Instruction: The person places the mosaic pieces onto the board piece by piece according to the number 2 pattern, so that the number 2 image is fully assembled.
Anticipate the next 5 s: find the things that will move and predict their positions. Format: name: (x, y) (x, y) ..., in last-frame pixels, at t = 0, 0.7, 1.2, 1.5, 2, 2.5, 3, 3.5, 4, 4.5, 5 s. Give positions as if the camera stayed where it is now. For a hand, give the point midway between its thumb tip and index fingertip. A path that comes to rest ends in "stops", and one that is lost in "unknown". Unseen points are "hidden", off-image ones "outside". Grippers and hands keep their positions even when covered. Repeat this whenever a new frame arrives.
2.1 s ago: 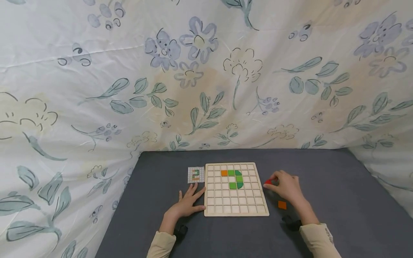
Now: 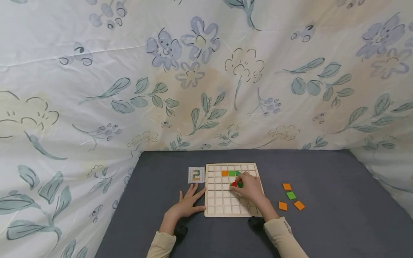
red quarter-circle tile: (235, 184) (230, 186) (229, 186) stops
right hand: (234, 187) (231, 189) (233, 188) (232, 187) (230, 187) (229, 187) (230, 188) (233, 187) (237, 185) (247, 185) (255, 187)

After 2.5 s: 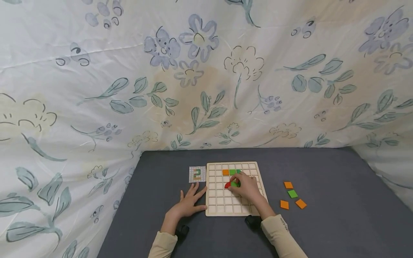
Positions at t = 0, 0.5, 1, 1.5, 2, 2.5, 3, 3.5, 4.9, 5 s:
right hand: (230, 186) (231, 187) (233, 186) (238, 185) (248, 184) (256, 186) (264, 189) (272, 192) (294, 196) (295, 196)

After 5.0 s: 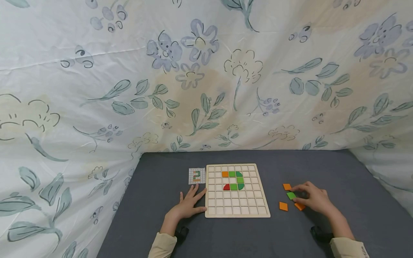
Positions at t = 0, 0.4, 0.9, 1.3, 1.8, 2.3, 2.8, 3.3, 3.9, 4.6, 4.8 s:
green square tile: (291, 195) (291, 196) (291, 195) (288, 193) (275, 189) (264, 187) (255, 187) (247, 187) (236, 188) (229, 191) (228, 192)
right hand: (294, 197) (295, 198) (295, 198) (292, 195) (279, 191) (268, 189) (259, 189) (250, 189) (240, 191) (232, 194) (231, 194)

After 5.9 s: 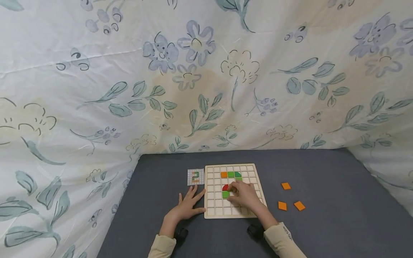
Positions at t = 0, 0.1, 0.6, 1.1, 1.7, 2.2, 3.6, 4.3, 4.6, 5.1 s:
orange square tile: (282, 206) (282, 206) (282, 206) (282, 206) (282, 206) (282, 206) (282, 206) (282, 206) (280, 204) (271, 199)
right hand: (229, 197) (229, 197) (232, 196) (238, 192) (248, 195) (258, 198) (280, 208) (285, 209) (283, 206) (274, 202)

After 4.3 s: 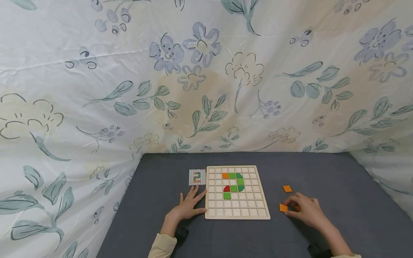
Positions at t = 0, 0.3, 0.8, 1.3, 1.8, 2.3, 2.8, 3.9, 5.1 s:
orange square tile: (283, 208) (281, 206) (273, 201) (262, 200) (252, 199) (244, 200) (236, 201) (228, 203) (228, 203)
right hand: (286, 212) (284, 209) (276, 204) (265, 203) (255, 202) (246, 203) (238, 204) (230, 205) (243, 201)

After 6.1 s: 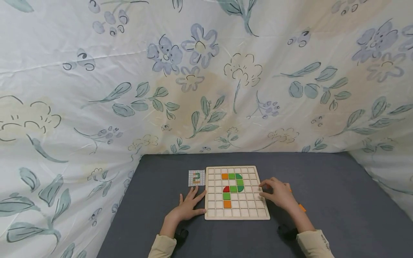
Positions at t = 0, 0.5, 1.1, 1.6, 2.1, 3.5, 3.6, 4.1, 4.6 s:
orange square tile: (286, 189) (286, 189) (286, 189) (287, 190) (286, 189) (258, 192) (256, 192) (249, 196) (242, 200)
right hand: (262, 191) (275, 188) (286, 190) (290, 192) (289, 192) (260, 194) (258, 195) (251, 199) (244, 203)

